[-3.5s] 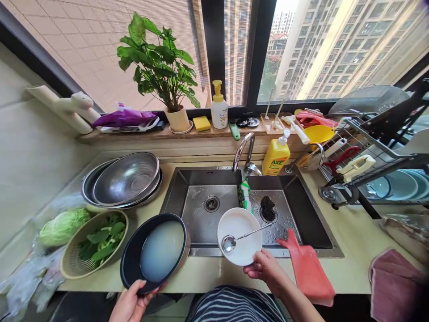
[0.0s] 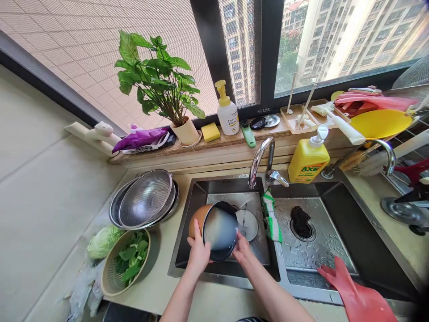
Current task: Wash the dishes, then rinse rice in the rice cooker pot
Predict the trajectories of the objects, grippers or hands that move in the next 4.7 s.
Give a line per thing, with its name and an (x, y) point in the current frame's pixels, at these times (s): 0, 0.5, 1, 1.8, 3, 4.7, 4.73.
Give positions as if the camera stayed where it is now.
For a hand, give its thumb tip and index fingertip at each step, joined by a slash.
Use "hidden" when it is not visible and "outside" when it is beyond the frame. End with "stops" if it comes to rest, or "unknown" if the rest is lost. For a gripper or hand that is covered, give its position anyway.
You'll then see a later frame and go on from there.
left hand: (206, 240)/(193, 221) (210, 241)/(195, 220) (206, 241)/(196, 219) (206, 242)/(197, 220) (208, 245)/(202, 220) (212, 249)/(208, 225) (212, 249)/(208, 225)
right hand: (234, 229)/(232, 229) (233, 230)/(232, 229) (233, 231)/(230, 229) (237, 228)/(229, 228) (237, 227)/(225, 226) (239, 229)/(223, 231) (239, 229)/(223, 231)

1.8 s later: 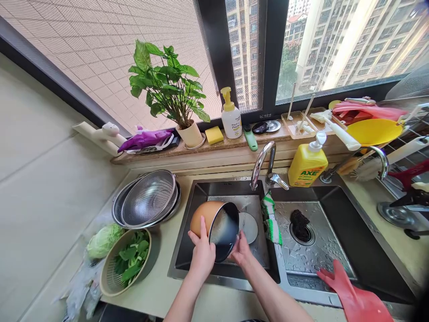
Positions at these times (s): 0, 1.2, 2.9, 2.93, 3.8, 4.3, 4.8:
rice cooker inner pot: (216, 231) (217, 229) (220, 232) (220, 232) (220, 234) (219, 239) (217, 243)
left hand: (208, 242)/(200, 220) (211, 244)/(205, 220) (214, 249)/(210, 225) (214, 249)/(210, 225) (213, 256)/(209, 229) (213, 264)/(209, 234) (211, 271)/(206, 241)
right hand: (238, 230)/(230, 229) (238, 229)/(226, 227) (240, 230)/(224, 232) (240, 231)/(224, 232) (241, 233)/(223, 237) (241, 235)/(222, 240) (240, 237)/(220, 244)

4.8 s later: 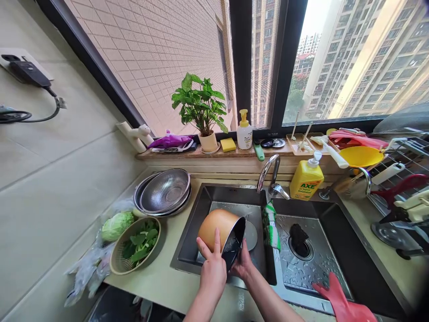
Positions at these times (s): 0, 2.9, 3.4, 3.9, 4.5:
rice cooker inner pot: (222, 237) hidden (280, 302) stops

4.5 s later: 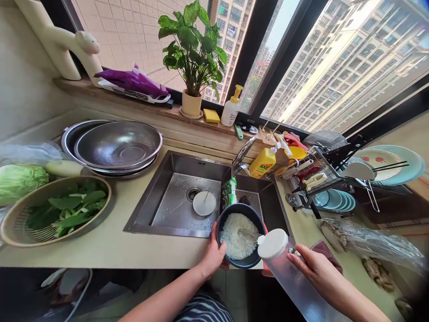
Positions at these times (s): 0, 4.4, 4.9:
rice cooker inner pot: (241, 235) (213, 205) (209, 204)
left hand: (228, 239)/(215, 227) (201, 210)/(191, 199) (196, 213)/(191, 200)
right hand: (288, 254)/(298, 265) (198, 205)/(195, 201) (212, 212)/(209, 214)

